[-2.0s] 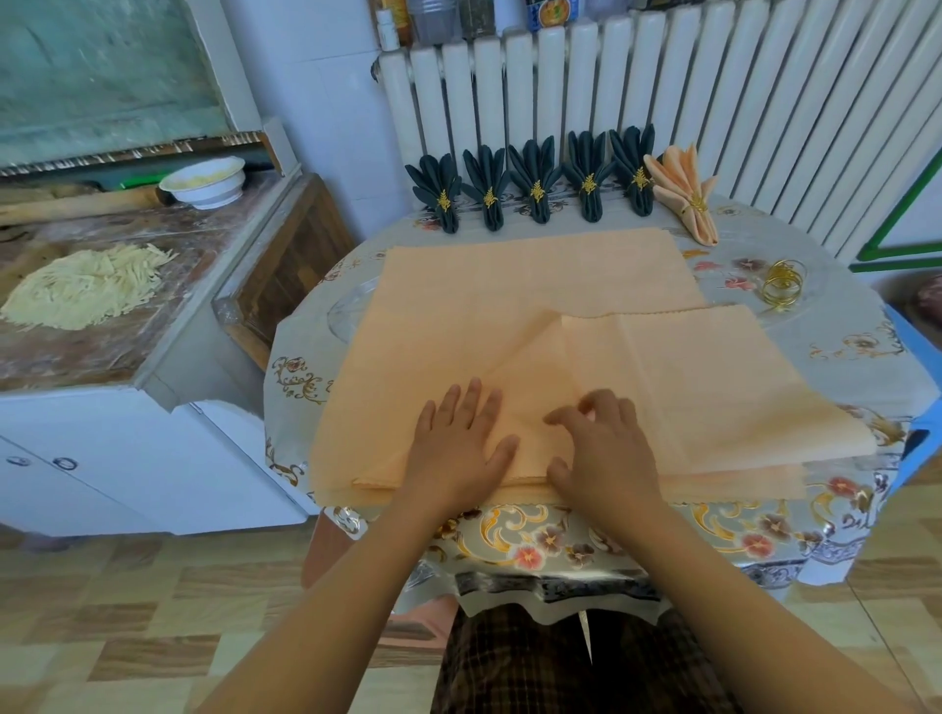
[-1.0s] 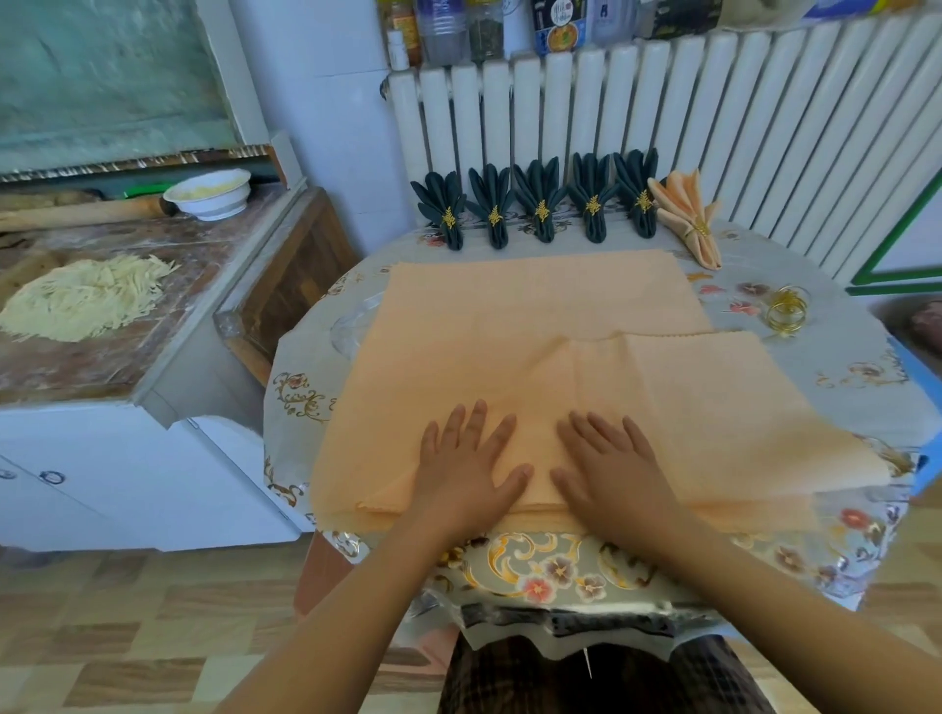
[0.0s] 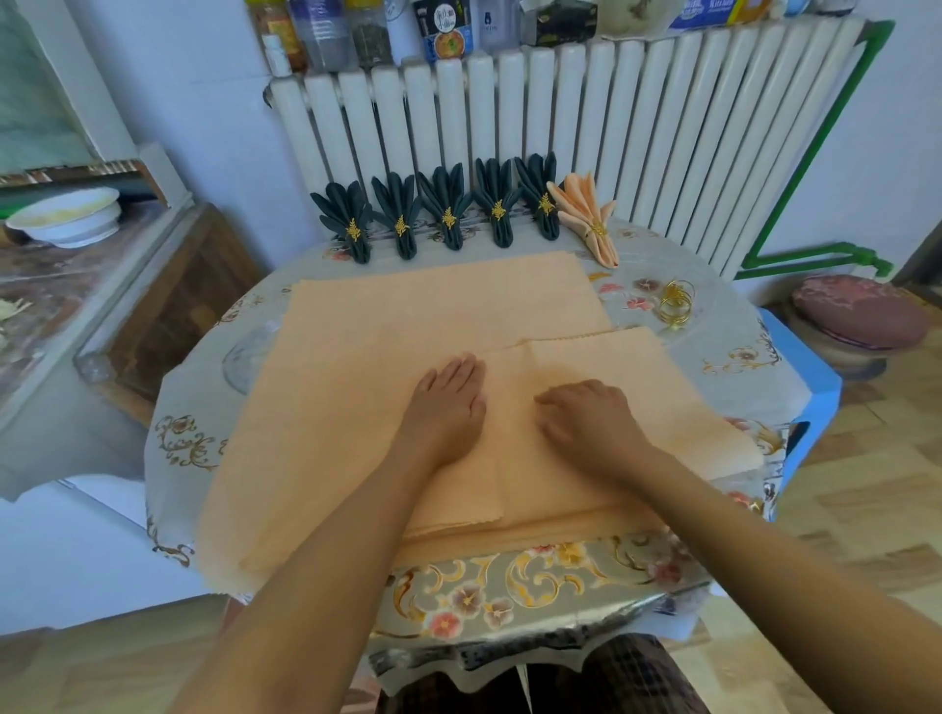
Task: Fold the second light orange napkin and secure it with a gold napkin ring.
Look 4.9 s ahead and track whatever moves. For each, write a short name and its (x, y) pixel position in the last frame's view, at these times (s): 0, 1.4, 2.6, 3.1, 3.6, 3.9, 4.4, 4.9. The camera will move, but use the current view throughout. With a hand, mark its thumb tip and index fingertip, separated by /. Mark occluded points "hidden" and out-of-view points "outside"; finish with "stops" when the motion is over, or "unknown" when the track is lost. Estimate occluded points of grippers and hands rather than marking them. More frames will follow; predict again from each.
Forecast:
light orange cloth napkin: (523, 437) (505, 450) (500, 451) (497, 455) (496, 450) (493, 446) (492, 445) (512, 431)
left hand: (478, 390)/(478, 355) (491, 386)/(484, 343) (506, 405)/(497, 364) (500, 399)/(493, 363) (427, 527)/(442, 494) (318, 494)/(391, 474) (369, 368)/(368, 346) (475, 344)/(461, 356)
right hand: (535, 414)/(530, 395) (525, 480)/(527, 480) (516, 478)/(508, 474) (480, 523)/(482, 517) (490, 506)/(502, 514) (490, 509)/(501, 513) (486, 512)/(502, 519) (495, 500)/(510, 508)

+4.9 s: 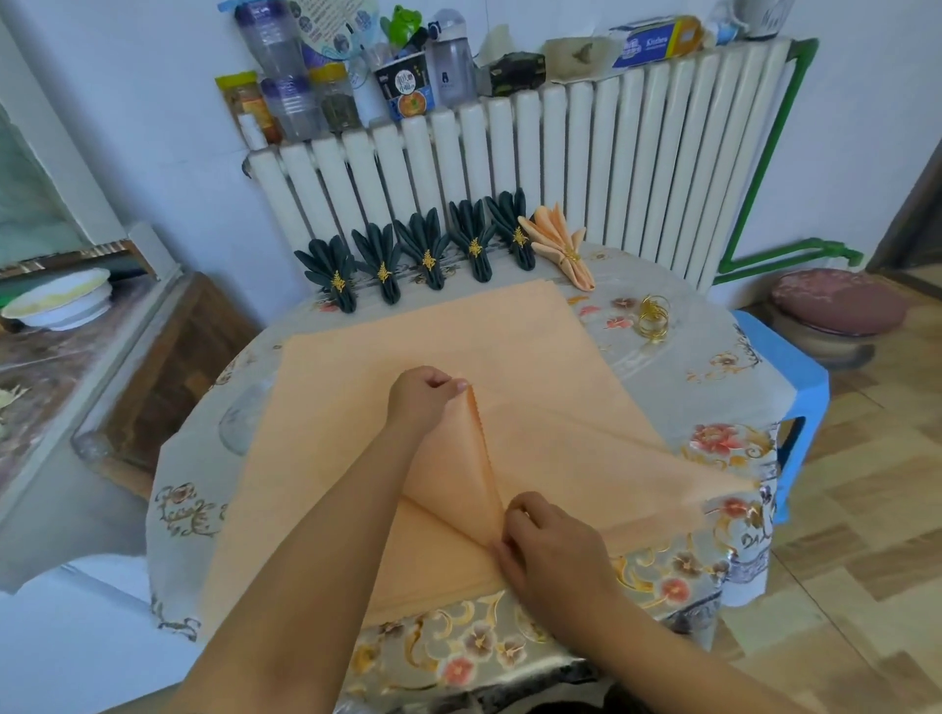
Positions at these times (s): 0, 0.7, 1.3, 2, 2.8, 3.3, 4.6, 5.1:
left hand: (464, 381)/(452, 394) (465, 387)/(457, 393) (495, 446)/(481, 405) (504, 455)/(495, 413) stops
right hand: (497, 536)/(513, 541) (496, 539)/(487, 531) (497, 549)/(487, 539) (634, 446)/(621, 419) (661, 407)/(635, 436) (523, 394)/(541, 404) (486, 379)/(484, 380) (481, 379)/(489, 377)

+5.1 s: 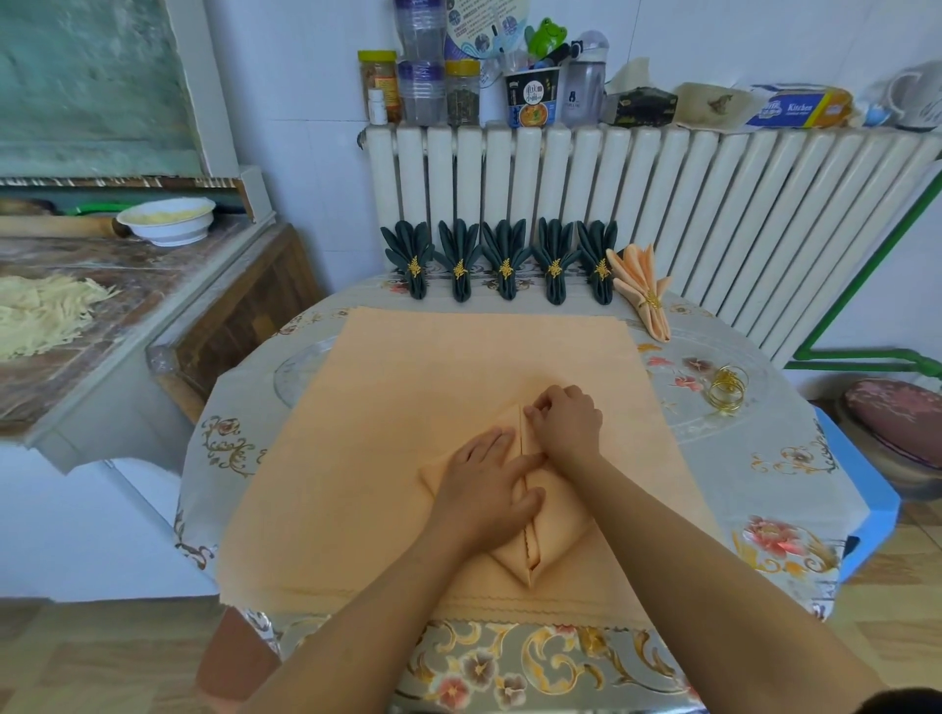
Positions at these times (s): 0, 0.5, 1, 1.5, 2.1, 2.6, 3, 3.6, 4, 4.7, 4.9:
light orange cloth napkin: (524, 489) (523, 490) (523, 491) (554, 512) (563, 515) (554, 517) (553, 518) (551, 519) (551, 514) (564, 522) (566, 525)
left hand: (541, 486)/(545, 444) (536, 482)/(541, 447) (532, 479)/(538, 450) (518, 492)/(514, 477) (516, 514)/(519, 475) (498, 508)/(515, 469) (496, 519)/(495, 507) (496, 517)/(497, 510) (495, 506)/(488, 502) (579, 477)/(571, 428) (581, 480)/(563, 430)
right hand: (534, 401)/(541, 402) (524, 541)/(534, 541) (507, 593)/(512, 582) (643, 561)/(657, 560) (613, 517)/(606, 495) (616, 518)/(607, 497) (614, 517)/(604, 500) (601, 528)/(595, 524) (595, 514)/(598, 489) (614, 510)/(605, 457) (619, 515)/(606, 457)

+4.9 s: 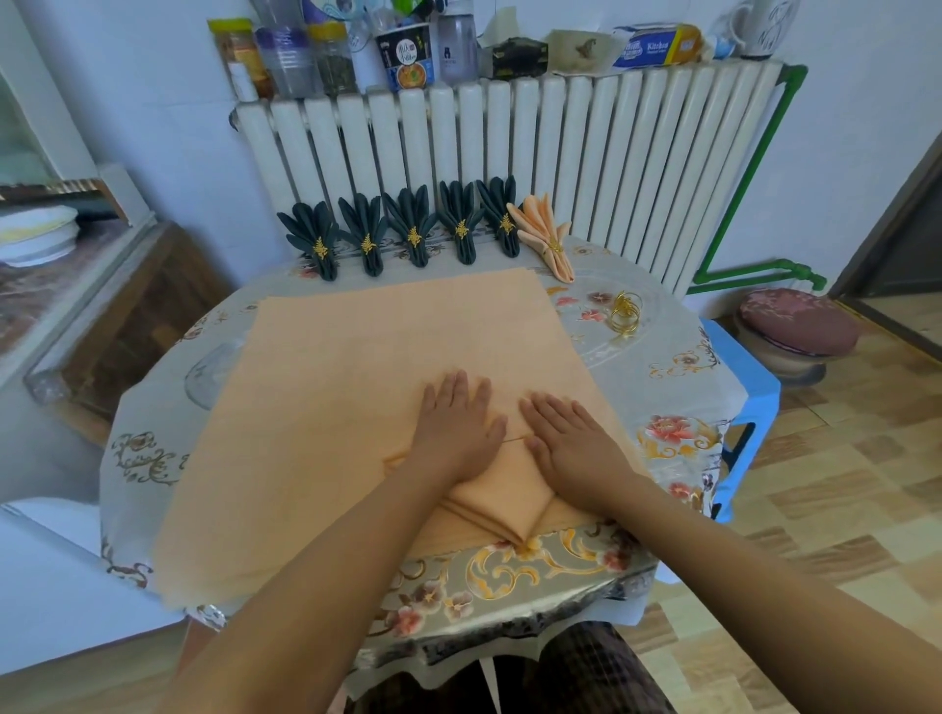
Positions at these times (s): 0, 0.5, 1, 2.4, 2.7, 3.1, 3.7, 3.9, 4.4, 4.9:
light orange cloth napkin: (497, 458) (487, 454) (483, 446) (484, 443) (477, 447) (479, 444) (488, 449) (487, 446) (487, 452) (483, 454)
left hand: (505, 415)/(485, 375) (520, 482)/(500, 417) (545, 547)/(521, 510) (454, 478)/(460, 457) (496, 384)/(519, 357) (516, 397)/(506, 381) (495, 440)/(494, 447) (495, 443)/(491, 456) (491, 443)/(481, 451) (482, 457)/(472, 457)
right hand: (536, 434)/(524, 390) (529, 439)/(521, 419) (546, 463)/(536, 457) (549, 437)/(544, 434) (548, 438)/(542, 436) (547, 436)/(543, 435) (543, 431)/(542, 412) (542, 429)/(543, 419) (559, 429)/(547, 424) (559, 434)/(558, 435)

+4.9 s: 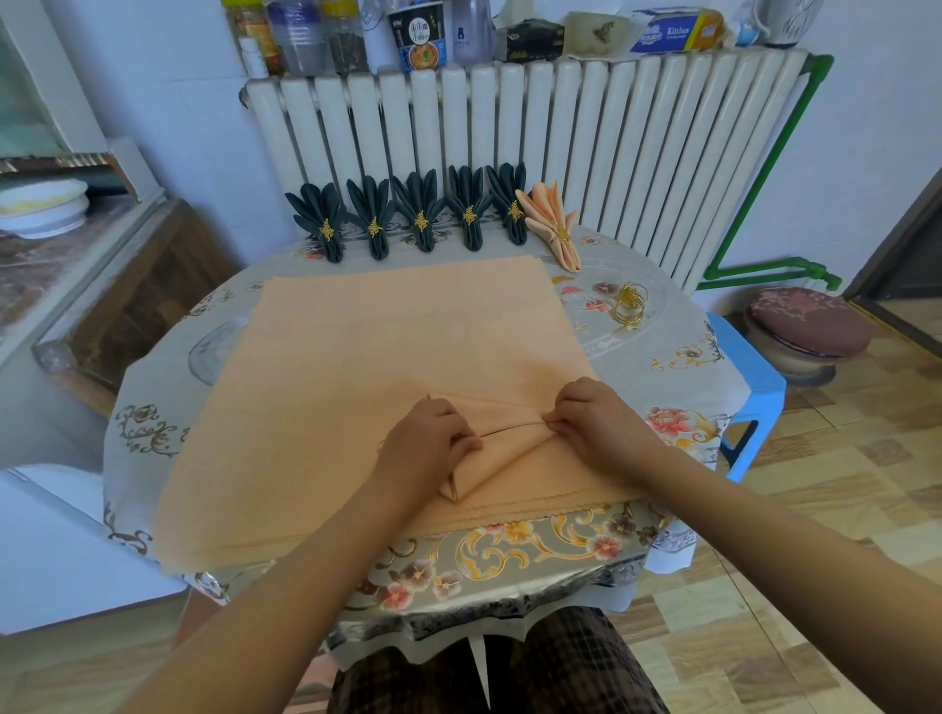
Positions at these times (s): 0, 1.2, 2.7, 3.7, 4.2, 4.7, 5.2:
light orange cloth napkin: (478, 439) (471, 440) (462, 445) (445, 440) (456, 447) (459, 460) (466, 441)
left hand: (477, 442)/(467, 441) (485, 434)/(467, 415) (452, 464)/(439, 434) (435, 437)/(386, 408) (443, 443)/(458, 402) (460, 463)/(462, 410) (443, 438)/(446, 428)
right hand: (555, 423)/(555, 424) (515, 427)/(519, 414) (497, 452)/(506, 438) (493, 425)/(497, 418) (490, 429)/(490, 423) (492, 454)/(491, 438) (495, 436)/(499, 440)

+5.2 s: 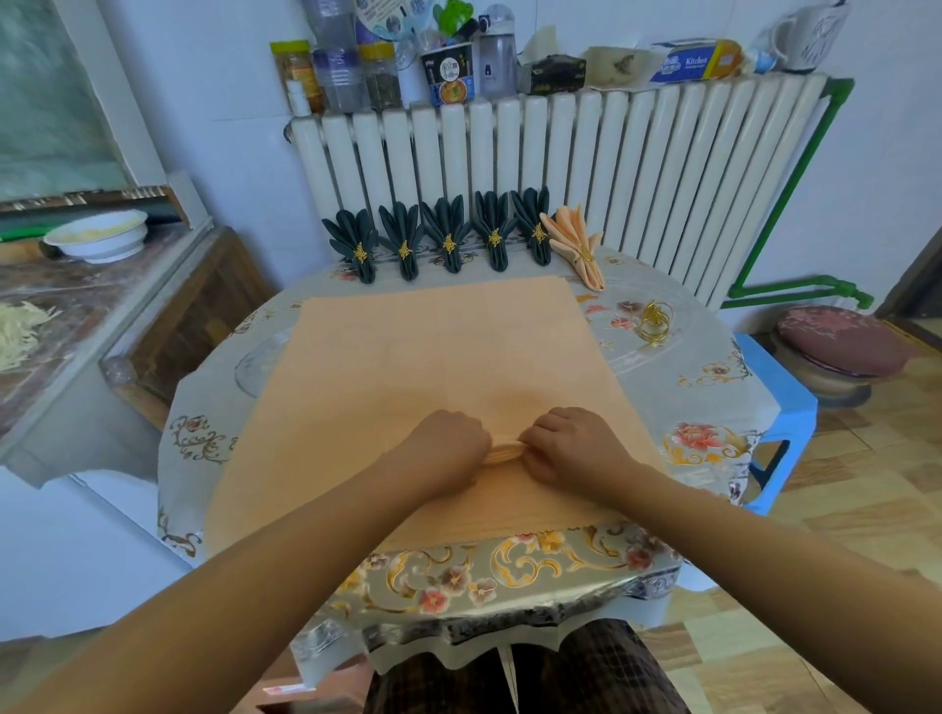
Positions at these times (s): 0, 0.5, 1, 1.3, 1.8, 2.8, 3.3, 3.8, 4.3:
light orange cloth napkin: (497, 450) (500, 424) (506, 408) (530, 381) (550, 336) (544, 320) (527, 335) (511, 367) (504, 390)
gold napkin ring: (653, 319) (653, 319) (653, 319) (653, 319) (653, 319) (657, 319) (627, 346) (561, 373) (536, 411)
left hand: (476, 447)/(478, 438) (493, 425)/(491, 392) (505, 411)/(498, 398) (530, 383)/(537, 369) (530, 317)/(533, 333) (530, 303)/(531, 318) (517, 319)/(518, 329) (520, 354)/(528, 356) (516, 382)/(530, 379)
right hand: (526, 445)/(529, 450) (523, 440)/(528, 420) (545, 421)/(537, 408) (578, 390)/(568, 376) (600, 337)/(603, 326) (649, 322)/(671, 305) (609, 357)/(629, 339) (550, 396)/(567, 362) (517, 426)/(531, 384)

